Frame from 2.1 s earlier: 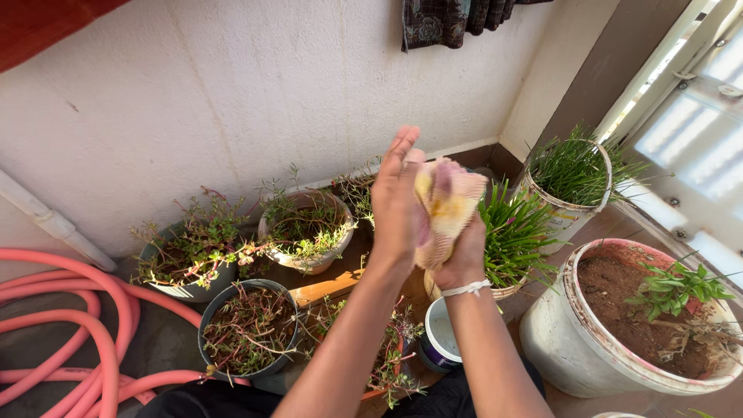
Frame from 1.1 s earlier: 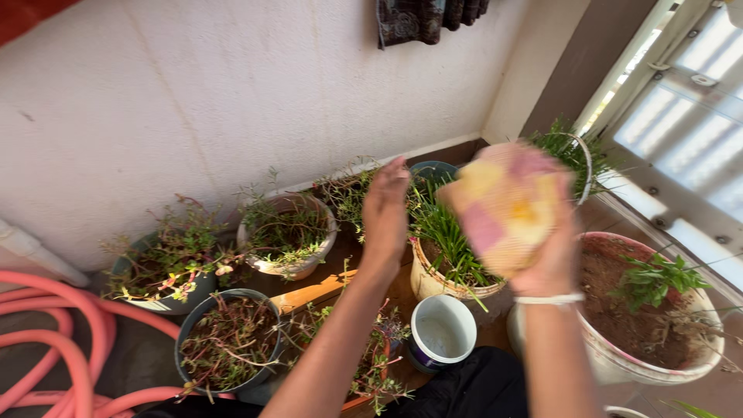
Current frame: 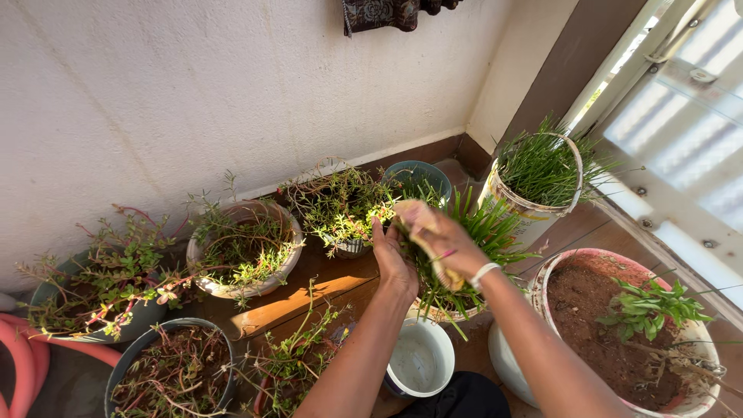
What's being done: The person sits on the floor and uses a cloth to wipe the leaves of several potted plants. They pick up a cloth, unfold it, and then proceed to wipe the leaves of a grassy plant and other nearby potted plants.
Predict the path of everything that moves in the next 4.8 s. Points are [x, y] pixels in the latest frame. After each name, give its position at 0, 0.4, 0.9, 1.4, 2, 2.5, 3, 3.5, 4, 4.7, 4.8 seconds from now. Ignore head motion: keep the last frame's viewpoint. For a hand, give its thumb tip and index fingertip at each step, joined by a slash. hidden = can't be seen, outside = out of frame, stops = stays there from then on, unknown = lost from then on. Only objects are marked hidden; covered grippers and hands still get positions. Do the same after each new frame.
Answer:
pink and yellow checked cloth: [427, 236] [418, 236] [416, 242] [408, 245] [410, 239] [423, 248] [528, 287] [432, 298] [427, 301] [490, 285] [484, 281]
left hand: [374, 222]/[400, 221] [366, 221]/[402, 219] [364, 223]/[403, 221] [362, 225]/[401, 223] [356, 224]/[405, 219] [357, 220]/[406, 216] [388, 293]/[402, 297] [400, 280]/[432, 273] [394, 277]/[432, 277] stops
right hand: [414, 226]/[415, 212] [410, 230]/[409, 216] [399, 234]/[404, 211] [395, 238]/[391, 221] [410, 230]/[410, 216] [427, 234]/[419, 218] [530, 293]/[545, 249] [441, 319]/[436, 278] [440, 323]/[430, 288] [485, 307]/[485, 272] [485, 300]/[486, 267]

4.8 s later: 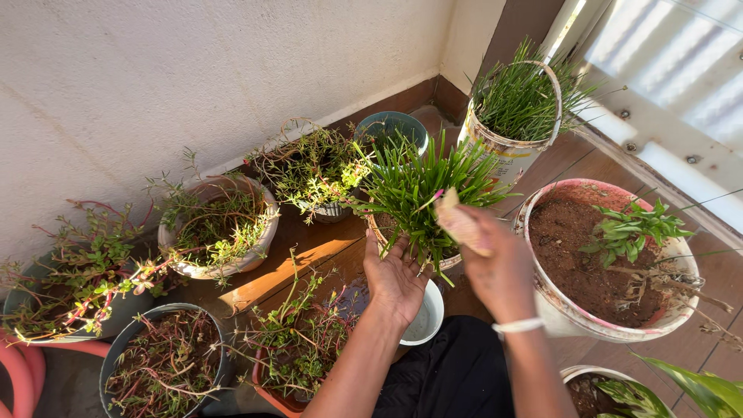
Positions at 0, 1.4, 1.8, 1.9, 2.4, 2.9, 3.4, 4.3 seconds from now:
pink and yellow checked cloth: [461, 225] [530, 287] [531, 296] [489, 306] [499, 313] [469, 298] [466, 288] [496, 299]
left hand: [369, 233]/[414, 231] [368, 257]/[375, 264] [409, 284]/[419, 273] [428, 287]/[446, 275] [400, 274]/[423, 279] [401, 261]/[440, 266] [396, 258]/[433, 264] [401, 267]/[431, 267]
right hand: [463, 245]/[461, 211] [527, 291]/[532, 257] [528, 301]/[533, 268] [474, 320]/[482, 285] [491, 323]/[514, 273] [468, 311]/[464, 278] [464, 302]/[466, 272] [480, 304]/[476, 271]

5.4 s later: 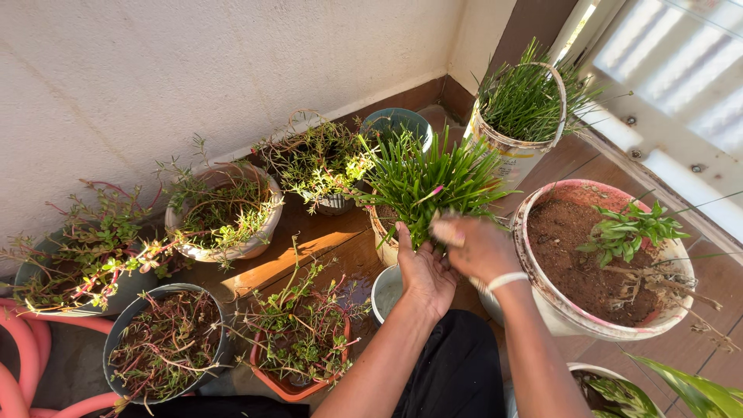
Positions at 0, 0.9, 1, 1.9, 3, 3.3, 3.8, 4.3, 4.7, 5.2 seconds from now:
pink and yellow checked cloth: [450, 236] [464, 226] [449, 249] [528, 262] [553, 191] [476, 181] [500, 159] [509, 178] [472, 228] [466, 221]
left hand: [398, 226]/[442, 230] [395, 222]/[434, 230] [393, 222]/[440, 228] [409, 235]/[438, 238] [435, 217]/[471, 225] [429, 203]/[464, 216] [421, 202]/[451, 216] [416, 204]/[452, 215] [413, 203]/[466, 212] [411, 201]/[458, 209]
right hand: [456, 248]/[449, 223] [462, 238]/[455, 214] [453, 259]/[439, 235] [517, 265]/[513, 231] [535, 194]/[540, 155] [480, 190]/[467, 171] [502, 180]/[492, 155] [502, 200]/[490, 172] [472, 241]/[458, 221] [467, 233]/[456, 214]

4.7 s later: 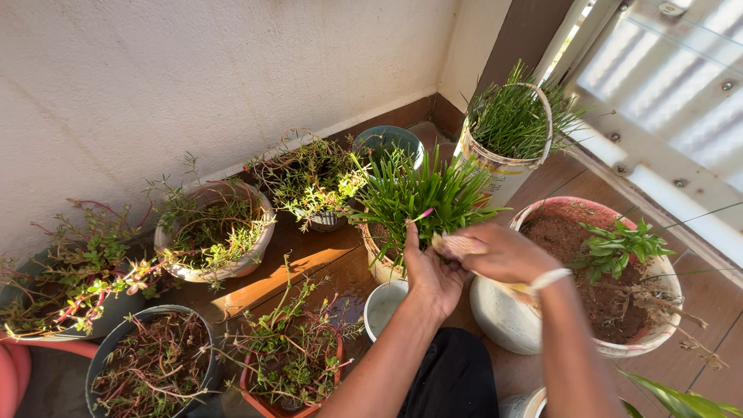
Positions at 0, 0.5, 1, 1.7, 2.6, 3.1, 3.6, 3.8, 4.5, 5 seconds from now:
pink and yellow checked cloth: [464, 248] [459, 242] [458, 240] [504, 301] [435, 163] [406, 176] [402, 183] [413, 192] [389, 201] [387, 199]
left hand: [407, 223]/[459, 231] [404, 221]/[451, 229] [405, 222]/[453, 229] [454, 264]/[465, 261] [336, 177]/[350, 185] [333, 178]/[364, 189] [336, 181]/[372, 189] [334, 178]/[371, 187] [335, 167]/[377, 176] [332, 153]/[374, 165]
right hand: [465, 262]/[451, 242] [459, 254]/[449, 235] [462, 253]/[448, 227] [535, 272]/[507, 264] [422, 154]/[430, 150] [394, 161]/[397, 158] [390, 172]/[395, 172] [398, 181]/[406, 180] [369, 183]/[376, 187] [371, 186]/[374, 183]

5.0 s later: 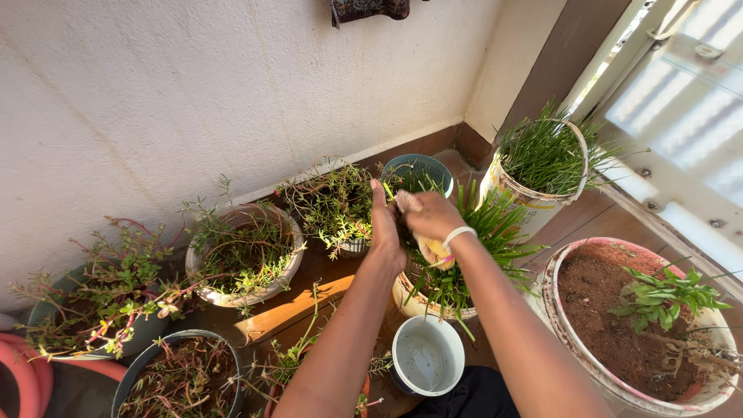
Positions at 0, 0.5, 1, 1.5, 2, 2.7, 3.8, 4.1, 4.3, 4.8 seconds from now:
pink and yellow checked cloth: [423, 230] [478, 227] [464, 255] [468, 250] [448, 238] [475, 253] [445, 235] [436, 217] [518, 201] [531, 160]
left hand: [373, 183]/[411, 195] [424, 191]/[432, 190] [432, 210]/[431, 217] [447, 227]/[445, 232] [376, 183]/[410, 178] [435, 235]/[432, 237] [433, 231]/[414, 212] [443, 181]/[440, 175] [540, 171]/[532, 165] [401, 152]/[402, 164]
right hand: [408, 216]/[409, 212] [494, 205]/[476, 202] [495, 230]/[472, 225] [505, 224]/[483, 208] [521, 231]/[500, 227] [509, 197]/[489, 185] [486, 218]/[495, 203] [491, 199]/[498, 160] [542, 178]/[538, 139] [527, 147]/[525, 125]

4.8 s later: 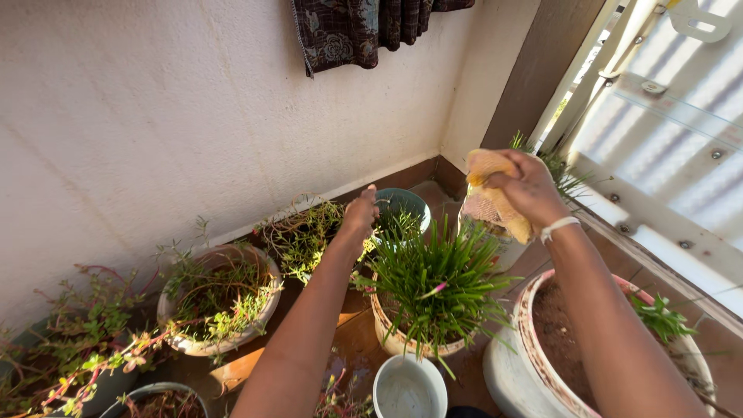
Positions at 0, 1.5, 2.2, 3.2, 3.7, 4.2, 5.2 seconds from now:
pink and yellow checked cloth: [493, 195] [443, 263] [450, 248] [461, 265] [570, 208] [525, 225] [488, 260]
left hand: [373, 189]/[375, 200] [384, 194]/[425, 230] [388, 193]/[429, 236] [399, 190]/[428, 227] [444, 187]/[425, 204] [504, 236]/[483, 266] [440, 170]/[425, 193]
right hand: [488, 183]/[485, 162] [435, 263]/[426, 255] [436, 249]/[425, 241] [444, 268]/[441, 263] [570, 193]/[560, 169] [522, 212]/[521, 206] [473, 248]/[466, 242]

